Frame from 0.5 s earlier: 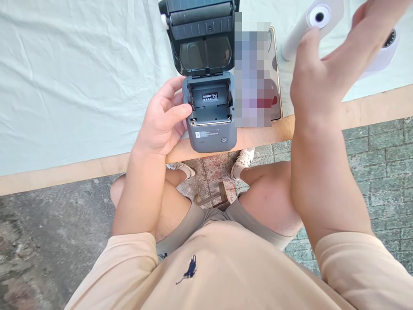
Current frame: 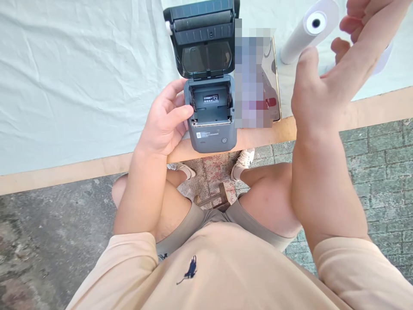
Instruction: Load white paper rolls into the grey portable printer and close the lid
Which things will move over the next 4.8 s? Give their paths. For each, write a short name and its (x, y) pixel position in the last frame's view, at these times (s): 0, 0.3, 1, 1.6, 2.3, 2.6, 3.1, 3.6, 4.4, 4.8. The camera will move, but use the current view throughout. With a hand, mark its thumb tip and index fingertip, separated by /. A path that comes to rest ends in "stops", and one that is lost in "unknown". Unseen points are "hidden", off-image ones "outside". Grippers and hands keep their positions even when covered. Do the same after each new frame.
white paper roll with small core: (306, 34) (306, 34) (314, 17) outside (239, 100) (215, 113) (196, 99) (222, 76) (206, 104) (209, 102)
left hand: (195, 102)/(193, 83) (195, 104)/(193, 83) (195, 102)/(192, 83) (195, 107)/(194, 83) (187, 79)/(190, 80) (218, 97)/(223, 97) (184, 66)/(201, 98) (184, 66)/(215, 89) unknown

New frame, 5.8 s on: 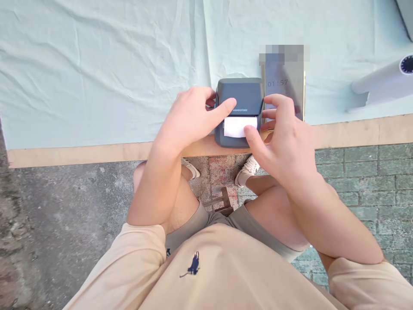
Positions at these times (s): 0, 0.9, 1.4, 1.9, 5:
grey portable printer: (239, 113) (250, 89) (228, 89) (227, 93) (235, 94)
white paper roll with small core: (239, 127) (247, 123) (231, 120) (226, 120) (344, 32)
left hand: (234, 99)/(213, 106) (249, 88)/(239, 78) (181, 61)/(216, 86) (192, 83)/(215, 92) (209, 78)/(232, 84)
right hand: (244, 129)/(255, 103) (259, 92)/(244, 89) (251, 79)/(225, 89) (235, 109)/(248, 61) (351, 35)/(334, 29)

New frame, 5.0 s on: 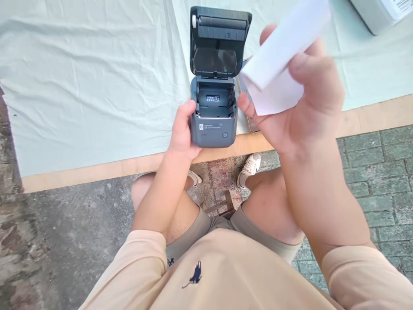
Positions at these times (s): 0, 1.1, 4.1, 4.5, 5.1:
grey portable printer: (214, 105) (217, 104) (202, 109) (209, 112) (208, 111)
white paper roll with small core: (284, 50) (300, 67) stops
white paper roll with black ribbed core: hidden (263, 89) (254, 80) (244, 80) (203, 104)
left hand: (189, 95)/(209, 97) (213, 96)/(212, 96) (176, 87)/(191, 91) (183, 88)/(196, 95) (183, 90)/(194, 95)
right hand: (290, 51)/(282, 44) (250, 109)/(255, 61) (262, 67)/(255, 67) (210, 98)/(211, 79) (206, 104)/(209, 110)

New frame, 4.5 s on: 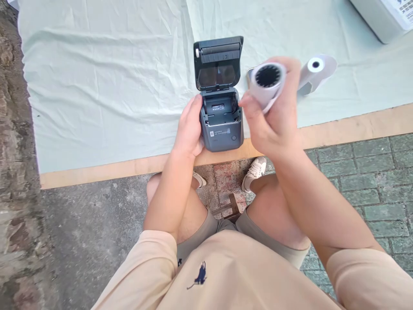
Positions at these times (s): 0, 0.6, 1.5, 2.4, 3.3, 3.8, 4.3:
grey portable printer: (221, 114) (220, 113) (220, 114) (217, 106) (227, 109) (219, 101) (219, 100)
white paper roll with black ribbed core: (267, 84) (218, 107) (223, 123) (218, 132) (231, 116) (348, 59) (372, 61)
left hand: (198, 92)/(210, 98) (198, 93)/(208, 98) (227, 131)/(189, 75) (184, 96)/(206, 96) (219, 105)/(223, 103) (193, 95)/(215, 97) (194, 92)/(216, 96)
right hand: (229, 100)/(230, 83) (219, 106)/(221, 112) (239, 54)/(236, 25) (220, 102)/(227, 56) (238, 110)/(228, 96) (333, 67)/(330, 40) (359, 90)/(390, 43)

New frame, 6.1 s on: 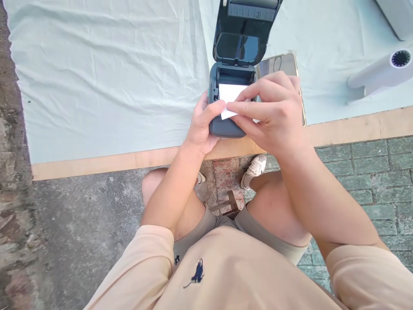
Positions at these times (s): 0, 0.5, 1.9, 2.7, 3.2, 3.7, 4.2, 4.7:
grey portable printer: (232, 95) (242, 105) (245, 103) (232, 94) (233, 92) (235, 93) (239, 95) (242, 100)
white paper roll with small core: (232, 98) (237, 127) (244, 112) (349, 58) (341, 65) stops
white paper roll with black ribbed core: (382, 72) (382, 72) (382, 72) (382, 72) (382, 72) (340, 66) (294, 60) (259, 85)
left hand: (222, 93)/(230, 91) (230, 112)/(228, 96) (231, 104)/(236, 91) (208, 89)/(225, 91) (212, 87)/(228, 89) (215, 89)/(226, 93) (220, 92)/(232, 89) (232, 97)/(237, 87)
right hand: (225, 112)/(226, 118) (279, 64)/(276, 35) (251, 111)/(244, 95) (344, 51)/(346, 50) (335, 59)/(341, 54) unknown

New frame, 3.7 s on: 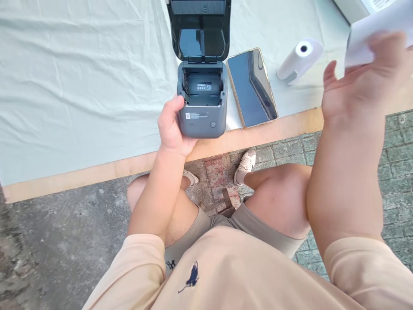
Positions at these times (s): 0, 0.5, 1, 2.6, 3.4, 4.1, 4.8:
grey portable printer: (202, 93) (206, 95) (211, 100) (207, 101) (207, 95) (204, 100) (211, 99)
white paper roll with black ribbed core: (286, 60) (235, 58) (218, 84) (212, 91) (205, 105) (201, 123) (211, 107)
left hand: (181, 91)/(193, 95) (186, 93)/(198, 90) (199, 97)/(204, 87) (200, 96)/(200, 85) (205, 112)/(197, 84) (174, 94)/(190, 96) (197, 97)/(204, 89)

